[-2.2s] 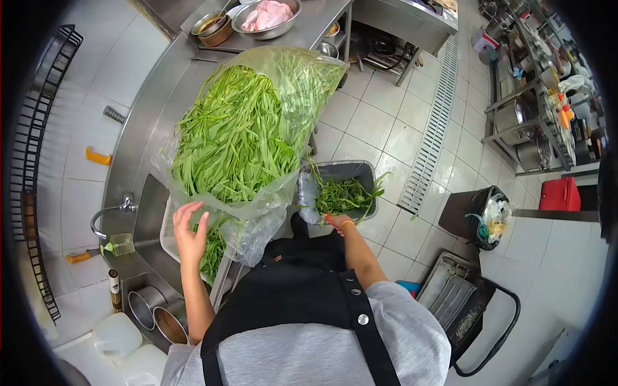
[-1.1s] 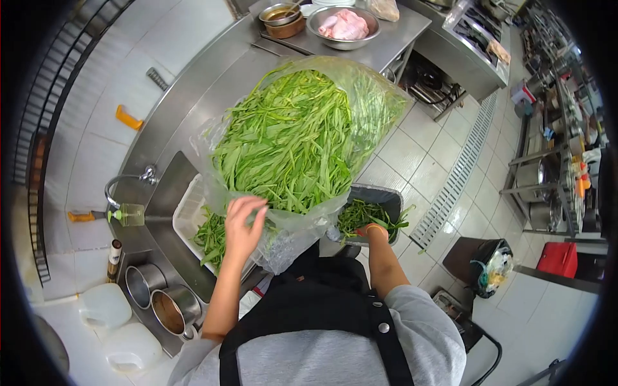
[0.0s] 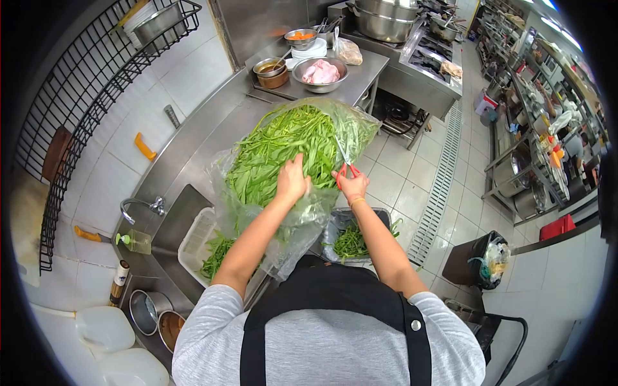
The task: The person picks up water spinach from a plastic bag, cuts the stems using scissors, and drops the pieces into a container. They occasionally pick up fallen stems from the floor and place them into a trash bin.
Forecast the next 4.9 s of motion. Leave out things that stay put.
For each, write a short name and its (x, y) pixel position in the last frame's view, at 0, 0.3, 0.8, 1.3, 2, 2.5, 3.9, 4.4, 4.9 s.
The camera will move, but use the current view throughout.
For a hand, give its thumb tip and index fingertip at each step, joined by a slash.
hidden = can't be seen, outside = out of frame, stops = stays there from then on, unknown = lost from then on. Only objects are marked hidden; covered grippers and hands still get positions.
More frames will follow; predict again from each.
red-handled scissors: (346, 164) (366, 162) (359, 184) (349, 218) (356, 232) (390, 229) (360, 230) (363, 228) (352, 223)
long water spinach stalk: hidden hidden hidden hidden (322, 160) (364, 212) hidden hidden hidden
leafy bunch of water spinach: hidden hidden hidden hidden hidden hidden (293, 114) (264, 89) (260, 140)
left hand: (306, 177)/(300, 156) (280, 138)/(279, 118) (255, 172)/(250, 145) (320, 199)/(315, 198) (314, 163)/(319, 160) (350, 203)/(349, 195) (283, 115)/(282, 113) (239, 90)/(238, 88) (233, 148)/(231, 145)
right hand: (336, 172)/(351, 175) (358, 165)/(365, 172) (347, 190)/(355, 195) (343, 224)/(346, 236) (352, 243)/(352, 251) (382, 237)/(383, 246) (354, 241)/(364, 249) (356, 239)/(364, 247) (347, 235)/(357, 243)

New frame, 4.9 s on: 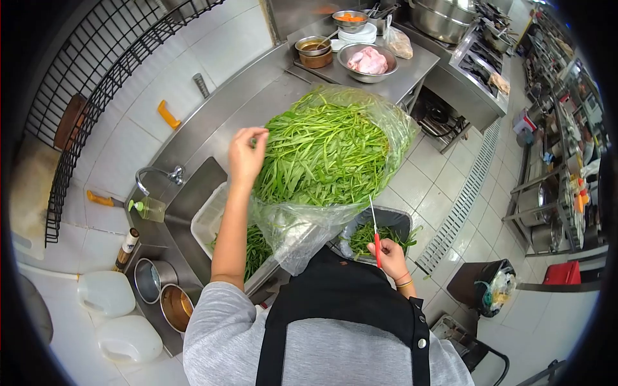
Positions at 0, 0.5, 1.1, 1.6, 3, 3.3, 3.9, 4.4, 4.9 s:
red-handled scissors: (377, 234) (371, 237) (368, 206) (327, 172) (389, 229) (393, 244) (394, 250) (385, 241) (390, 238)
few water spinach stalks: hidden (335, 123) (329, 105) (272, 49) (379, 190) (391, 212) (361, 183) (319, 178) (365, 218)
left hand: (263, 135)/(261, 131) (326, 132)/(321, 129) (322, 111)/(318, 113) (275, 50)/(278, 49) (372, 201)/(371, 198) (384, 216)/(386, 213) (371, 186)/(366, 180) (331, 162)/(323, 157) (381, 214)/(379, 217)
right hand: (368, 247)/(376, 256) (364, 251)/(374, 257) (360, 219)/(371, 228) (324, 186)/(347, 195) (390, 234)/(379, 253) (393, 248)/(384, 265) (392, 250)/(386, 267) (385, 247)/(380, 263) (389, 245)/(381, 262)

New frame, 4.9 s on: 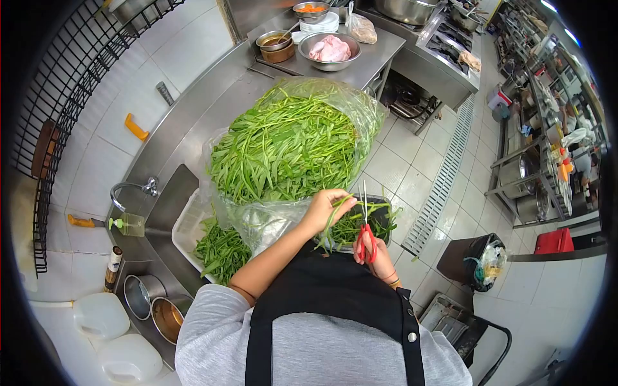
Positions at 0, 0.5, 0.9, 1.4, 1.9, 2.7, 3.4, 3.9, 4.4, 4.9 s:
red-handled scissors: (365, 226) (382, 241) (366, 243) (390, 210) (401, 246) (383, 228) (373, 240) (386, 258) (421, 275) (424, 286)
few water spinach stalks: (338, 207) (308, 192) (268, 143) (316, 159) (286, 175) (344, 191) (319, 226) (206, 237) hidden hidden
left hand: (353, 202)/(351, 205) (327, 177)/(311, 164) (272, 133)/(266, 126) (324, 164)/(321, 160) (289, 170)/(280, 166) (351, 188)/(351, 196) (335, 218)/(325, 220) (195, 226)/(189, 214) (389, 220)/(388, 218) (402, 233)/(399, 232)
right hand: (364, 233)/(359, 251) (378, 241)/(373, 259) (359, 253)/(376, 262) (385, 218)/(380, 230) (397, 238)/(396, 251) (384, 235)/(379, 242) (371, 242)/(369, 256) (382, 257)/(383, 271) (418, 274)/(415, 286) (419, 286)/(423, 293)

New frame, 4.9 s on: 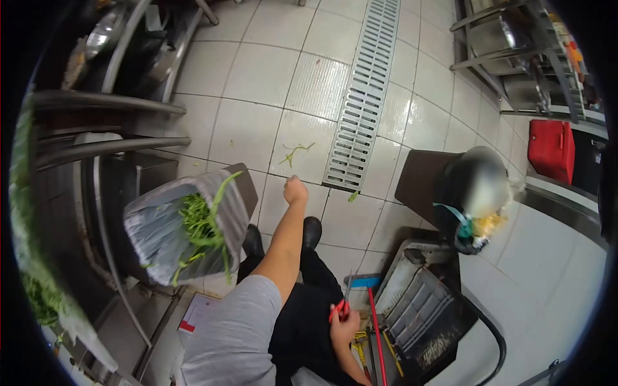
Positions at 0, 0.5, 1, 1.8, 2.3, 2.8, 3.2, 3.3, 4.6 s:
red-handled scissors: (344, 304) (354, 297) (320, 326) (154, 329) (101, 372) (98, 370) hidden hidden (130, 383)
small water spinach stem scrap: (295, 152) (301, 154) (178, 295) hidden hidden hidden hidden hidden hidden
left hand: (302, 182)/(296, 182) (294, 163)/(293, 163) (192, 301)/(183, 294) unknown
right hand: (333, 308)/(343, 317) (345, 296)/(354, 300) (309, 331)/(323, 337) (150, 333)/(174, 339) (109, 378)/outside (109, 380)/outside unknown

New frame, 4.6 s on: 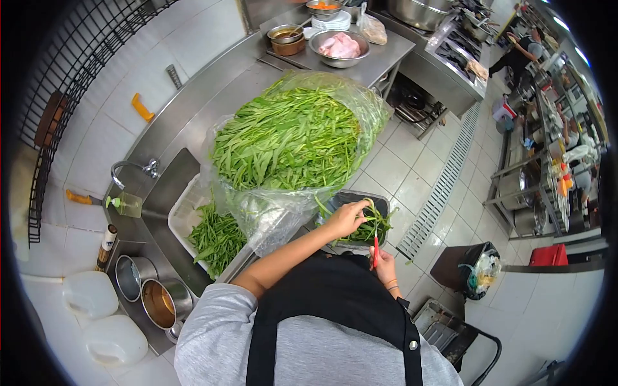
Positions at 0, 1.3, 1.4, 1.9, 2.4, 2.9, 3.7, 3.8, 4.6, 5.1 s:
red-handled scissors: (376, 242) (362, 225) (353, 217) (366, 216) (373, 240) (368, 227) (338, 219) stops
water spinach stalk: hidden (302, 157) (304, 162) (354, 199) (317, 206) hidden hidden hidden hidden hidden
left hand: (365, 219)/(371, 203) (308, 155)/(303, 152) (306, 160)/(304, 158) (350, 203)/(351, 197) (325, 206)/(323, 201) (230, 176)/(225, 172) (286, 169)/(280, 152) (290, 158)/(283, 146) (275, 116)/(278, 112) (267, 118)/(265, 120)
right hand: (371, 247)/(371, 259) (359, 234)/(360, 246) (353, 230)/(352, 241) (367, 226)/(360, 241) (370, 245)/(368, 260) (364, 232)/(366, 248) (334, 232)/(341, 243) (331, 228)/(338, 239) stops

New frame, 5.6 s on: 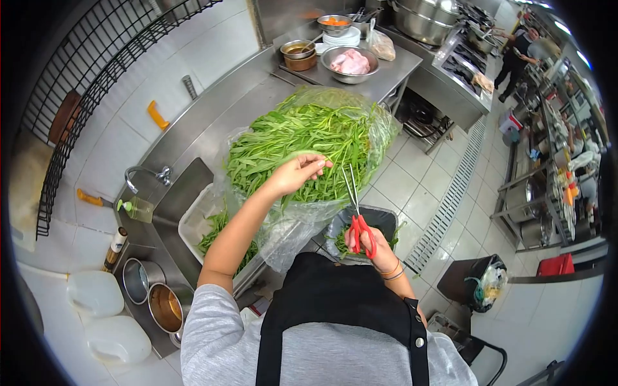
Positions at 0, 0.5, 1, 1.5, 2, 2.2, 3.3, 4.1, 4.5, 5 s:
red-handled scissors: (357, 217) (372, 229) (373, 249) (360, 231) (370, 228) (385, 231) (375, 242) (359, 233) (333, 223) (322, 207)
leafy water spinach sprig: (336, 159) (368, 201) hidden hidden hidden hidden hidden hidden hidden hidden
water spinach stalks: hidden hidden hidden (310, 166) (349, 197) (351, 203) hidden hidden hidden hidden
water spinach stalk: hidden hidden hidden hidden hidden hidden hidden (267, 124) (288, 191) (298, 203)
left hand: (324, 162)/(330, 166) (349, 211)/(352, 210) (333, 184)/(329, 180) (310, 170)/(309, 158) (347, 206)/(350, 187) (357, 207)/(359, 200) (252, 183)/(248, 176) (252, 130)/(254, 126) (270, 179)/(275, 178) (299, 198)/(296, 192)
right hand: (359, 231)/(353, 245) (380, 237)/(369, 258) (374, 249)/(368, 270) (363, 240)/(357, 257) (371, 242)/(365, 256) (385, 241)/(376, 256) (371, 244)/(371, 263) (356, 240)/(359, 256) (333, 234)/(336, 247) (323, 223)/(325, 232)

